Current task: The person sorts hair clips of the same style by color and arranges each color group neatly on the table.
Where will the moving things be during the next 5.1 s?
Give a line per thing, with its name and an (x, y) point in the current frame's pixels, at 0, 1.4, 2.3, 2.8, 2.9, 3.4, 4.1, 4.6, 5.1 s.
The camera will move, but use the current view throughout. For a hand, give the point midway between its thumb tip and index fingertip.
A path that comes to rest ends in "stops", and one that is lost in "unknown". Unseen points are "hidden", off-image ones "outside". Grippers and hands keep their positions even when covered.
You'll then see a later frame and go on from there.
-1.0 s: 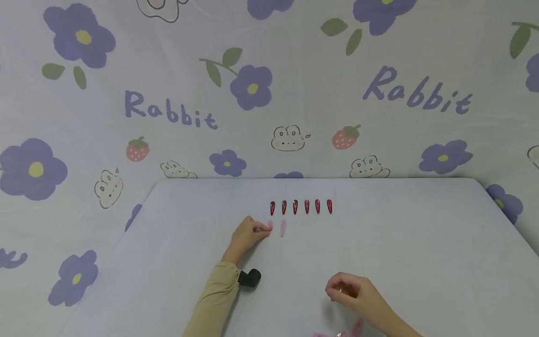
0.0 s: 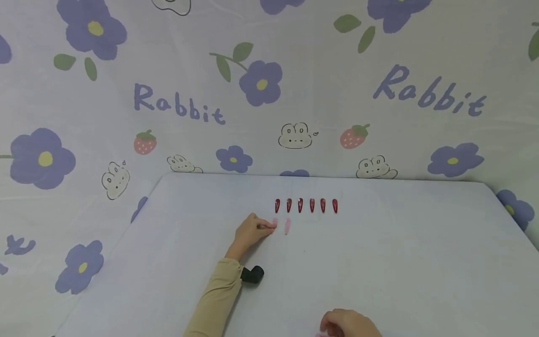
pink hair clip: hidden (325, 311) (307, 247) (304, 233) (303, 232) (301, 226) stops
right hand: (319, 320) (322, 298) (307, 238) (306, 225) (305, 224) (303, 218) stops

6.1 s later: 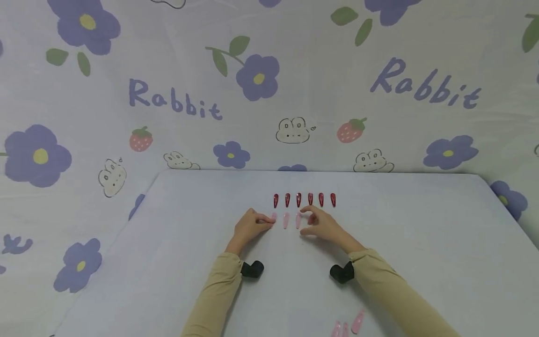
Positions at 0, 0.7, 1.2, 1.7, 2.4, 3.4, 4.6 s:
pink hair clip: (337, 330) (337, 330) (337, 330) (337, 330) (336, 329) (330, 320) (315, 230)
right hand: (302, 217) (314, 241) (334, 300) (333, 309) (334, 312) (332, 306) (316, 223)

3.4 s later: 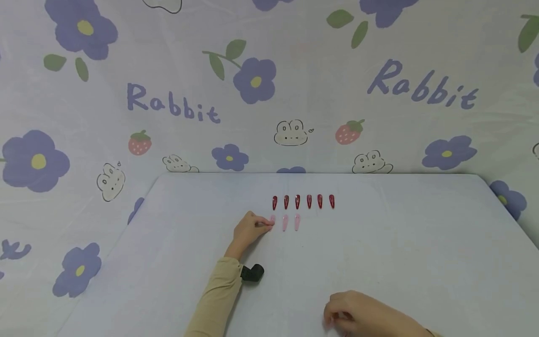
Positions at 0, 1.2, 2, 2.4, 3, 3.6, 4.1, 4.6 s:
pink hair clip: (329, 323) (313, 232) (310, 220) stops
right hand: (331, 308) (315, 225) (312, 215) (312, 216) (313, 216) (312, 214) (313, 210) (322, 217)

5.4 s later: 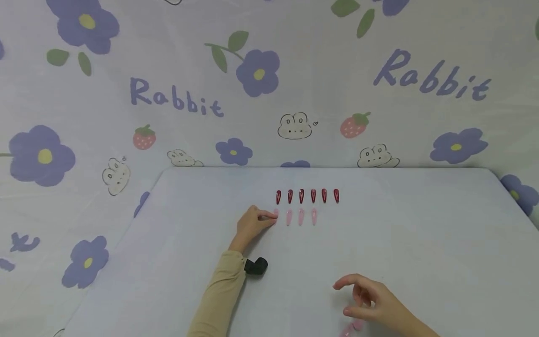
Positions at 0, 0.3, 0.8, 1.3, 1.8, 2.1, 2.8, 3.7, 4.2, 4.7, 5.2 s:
pink hair clip: (348, 330) (348, 330) (348, 330) (340, 333) (340, 327) (335, 321) (336, 254) (329, 221) (327, 214) stops
right hand: (339, 287) (338, 312) (339, 314) (338, 318) (339, 311) (334, 304) (338, 245) (332, 215) (330, 209) (329, 209) (331, 203)

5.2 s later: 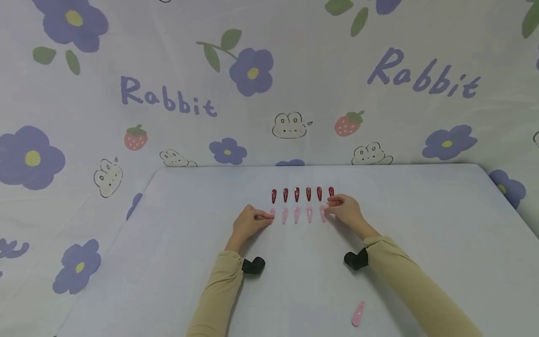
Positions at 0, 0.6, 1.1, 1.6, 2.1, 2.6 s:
right hand: (326, 202) (333, 197) (346, 255) (357, 284) (354, 315) (356, 308)

